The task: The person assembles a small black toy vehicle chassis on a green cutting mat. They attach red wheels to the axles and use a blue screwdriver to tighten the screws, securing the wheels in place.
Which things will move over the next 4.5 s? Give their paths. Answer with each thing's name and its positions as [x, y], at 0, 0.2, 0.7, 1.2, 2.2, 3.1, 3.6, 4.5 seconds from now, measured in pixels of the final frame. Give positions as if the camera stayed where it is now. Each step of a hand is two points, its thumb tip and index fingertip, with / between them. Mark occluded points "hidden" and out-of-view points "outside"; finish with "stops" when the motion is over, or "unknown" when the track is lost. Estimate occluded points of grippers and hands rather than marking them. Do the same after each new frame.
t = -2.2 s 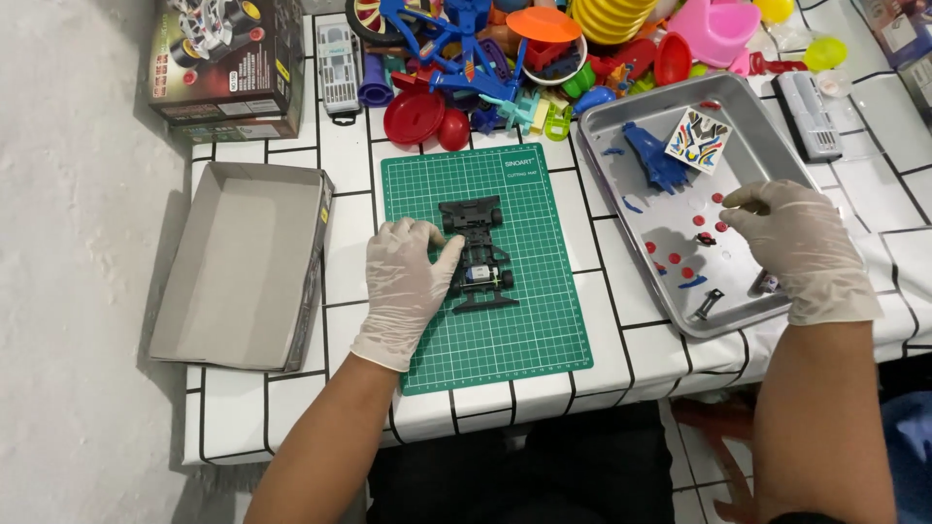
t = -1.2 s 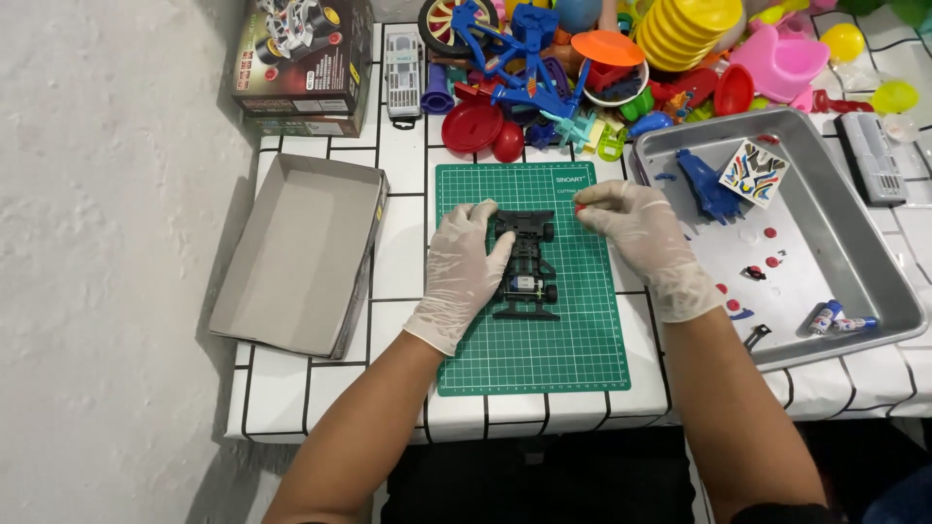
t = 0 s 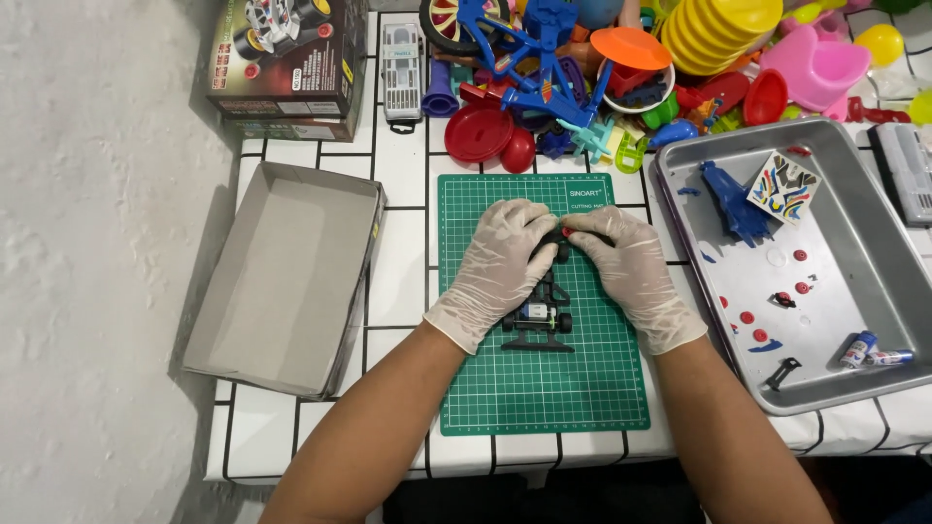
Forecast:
right hand: [565, 236]/[562, 218] [565, 236]/[561, 219] [569, 237]/[559, 222] [570, 247]/[562, 230] [568, 251]/[575, 216] [572, 244]/[585, 208] [851, 286]/[836, 270] [844, 273]/[843, 267]

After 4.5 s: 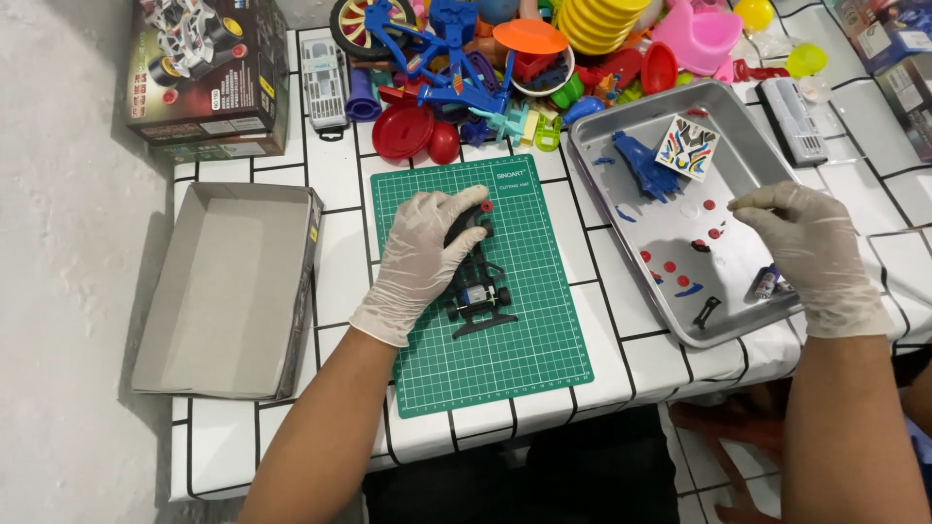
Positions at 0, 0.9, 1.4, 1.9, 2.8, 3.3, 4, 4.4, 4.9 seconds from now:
tiny metal screw: [731, 213] [488, 209] [477, 212] [474, 213] [475, 212] [479, 214] stops
left hand: [483, 228]/[484, 193] [476, 229]/[468, 197] [477, 235]/[462, 207] stops
right hand: [739, 212]/[737, 206] [493, 205]/[491, 204] [483, 210]/[480, 206] [482, 210]/[478, 206] [480, 209]/[476, 208] [483, 211]/[483, 210] [491, 208]/[490, 211] stops

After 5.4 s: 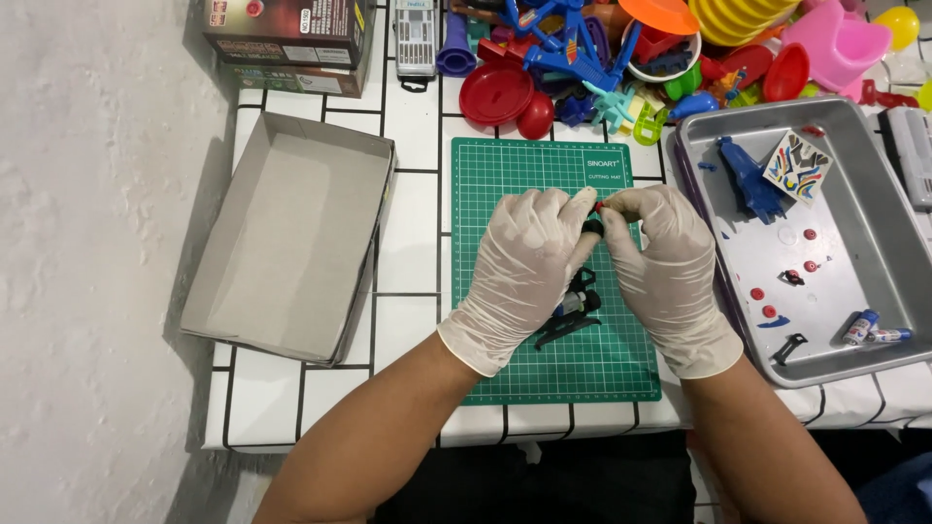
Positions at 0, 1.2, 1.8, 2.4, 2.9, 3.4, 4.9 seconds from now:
black toy car chassis: [578, 281] [573, 264] [565, 243] [561, 252] [553, 269] [551, 292] [546, 288]
small red wheel: [599, 205] [605, 200] [628, 202] [628, 223] [623, 244] [620, 278] hidden
small red wheel: [810, 265] [810, 265] [810, 265] [818, 266] [807, 243] [596, 229] [580, 220]
left hand: [590, 232]/[587, 194] [583, 197]/[584, 140] [577, 206]/[571, 191] [575, 214]/[579, 209] [577, 241]/[581, 221] [589, 273]/[596, 236] [581, 270]/[595, 236]
right hand: [611, 203]/[614, 209] [572, 246]/[592, 183] [585, 237]/[606, 190] [827, 276]/[816, 260] [805, 246]/[809, 239] [590, 238]/[592, 215] [589, 242]/[596, 231]

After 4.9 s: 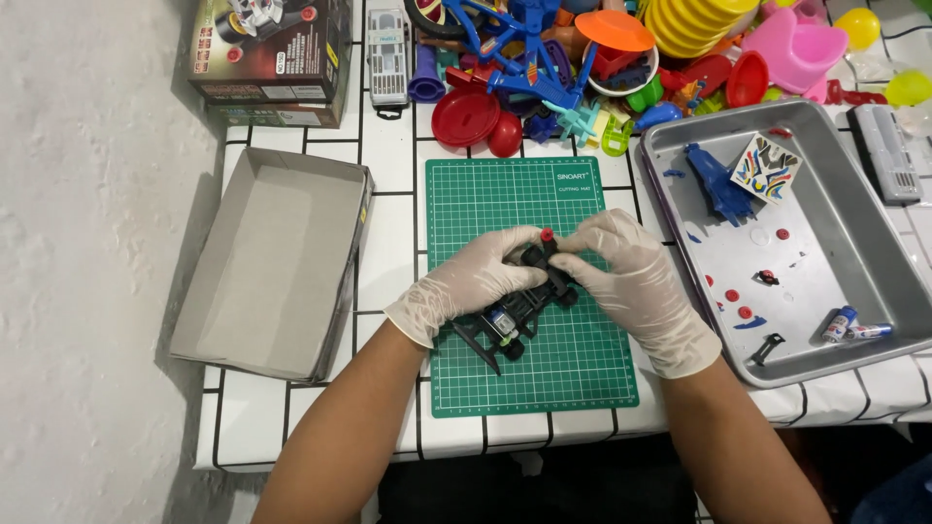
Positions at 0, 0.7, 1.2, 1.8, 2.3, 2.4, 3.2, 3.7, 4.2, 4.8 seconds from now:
small red wheel: hidden [593, 288] [592, 290] [588, 290] [579, 273] hidden hidden hidden hidden hidden
small red wheel: [546, 234] [554, 237] [553, 238] [547, 238] [538, 230] [533, 228] stops
tiny metal screw: [802, 253] [802, 253] [804, 255] [623, 240] [551, 233] [542, 229] [524, 229] [524, 230] [523, 230] hidden
left hand: [549, 282]/[563, 248] [549, 278]/[572, 247] [549, 279]/[571, 248] [546, 278]/[564, 256] [549, 274]/[555, 244] [548, 271]/[552, 240] [541, 269]/[542, 238] stops
right hand: [555, 255]/[559, 244] [825, 261]/[812, 245] [812, 254]/[804, 254] [632, 242]/[632, 241] [562, 230]/[561, 230] [556, 227]/[556, 229] [540, 224]/[539, 225] stops

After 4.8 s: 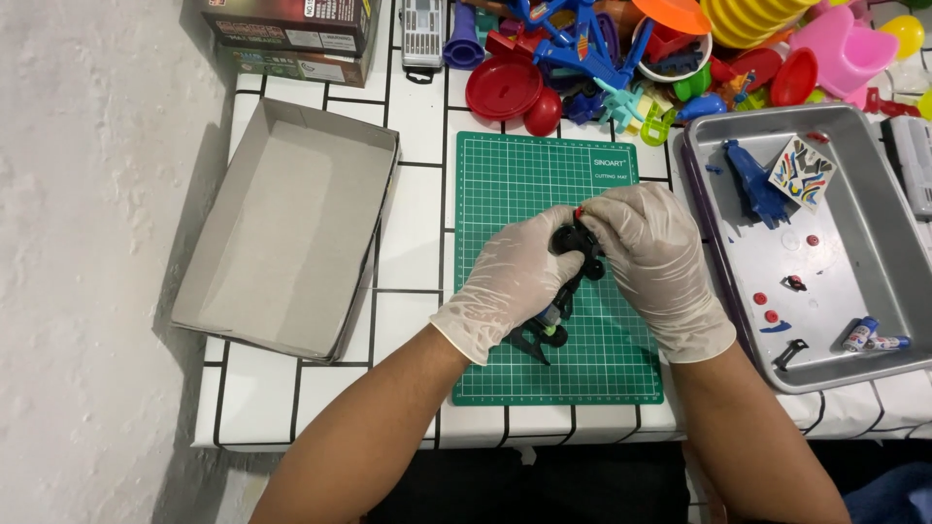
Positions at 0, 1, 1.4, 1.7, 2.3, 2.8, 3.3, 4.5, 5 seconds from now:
black toy car chassis: [562, 290] [563, 289] [562, 290] [562, 290] [563, 283] [579, 229] [601, 230] [539, 188] [547, 192]
small red wheel: hidden hidden [610, 258] [614, 254] [620, 248] [625, 149] [636, 151] [564, 100] [573, 107]
small red wheel: [578, 213] [579, 214] [579, 215] [578, 216] [576, 206] [536, 158] [554, 165] [482, 127] [491, 130]
small red wheel: [813, 240] [813, 240] [813, 240] [813, 240] [813, 240] [813, 240] [813, 240] [648, 252] [615, 256]
left hand: [589, 260]/[588, 224] [588, 259]/[588, 225] [590, 259]/[591, 223] [591, 254]/[590, 220] [592, 240]/[589, 208] [585, 190]/[573, 169] [605, 222]/[599, 197] [539, 176]/[509, 161] [545, 179]/[519, 163]
right hand: [585, 209]/[587, 207] [588, 215]/[589, 208] [588, 215]/[588, 211] [588, 212]/[592, 209] [609, 211]/[616, 186] [596, 278]/[599, 228] [673, 277]/[676, 220] [628, 265]/[635, 232] [603, 267]/[608, 243]

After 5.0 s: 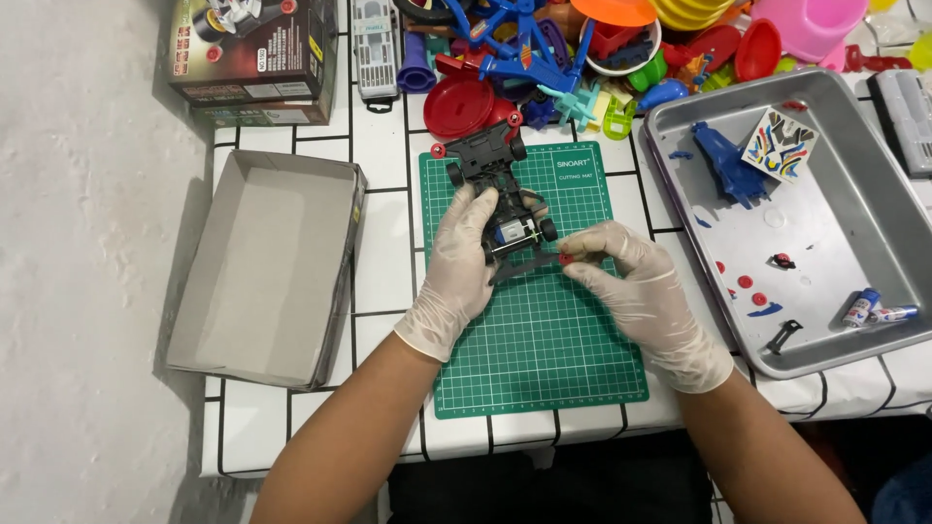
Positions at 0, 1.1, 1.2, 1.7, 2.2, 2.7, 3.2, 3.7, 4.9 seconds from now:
black toy car chassis: [502, 202] [486, 197] [483, 195] [485, 198] [516, 207] [530, 204] [541, 207] [545, 214] [533, 208]
small red wheel: [514, 118] [491, 111] [486, 111] [489, 119] [535, 135] [555, 127] [568, 129] [570, 142] [550, 138]
small red wheel: [438, 150] [421, 149] [416, 150] [422, 154] [466, 152] [480, 142] [492, 139] [498, 147] [485, 141]
small red wheel: [565, 259] [554, 244] [551, 240] [553, 239] [572, 258] [582, 263] [594, 269] [596, 278] [584, 271]
left hand: [494, 191]/[476, 176] [476, 187]/[456, 175] [471, 186]/[445, 179] [473, 188]/[457, 180] [492, 205]/[519, 191] [513, 216]/[538, 173] [532, 242]/[527, 176] [545, 248]/[542, 176] [543, 245]/[516, 171]
right hand: [558, 270]/[560, 246] [548, 282]/[559, 232] [556, 272]/[565, 250] [670, 253]/[674, 214] [864, 246]/[858, 236] [865, 231]/[853, 235] [847, 224]/[838, 217] [639, 272]/[636, 266] [590, 264]/[586, 260]

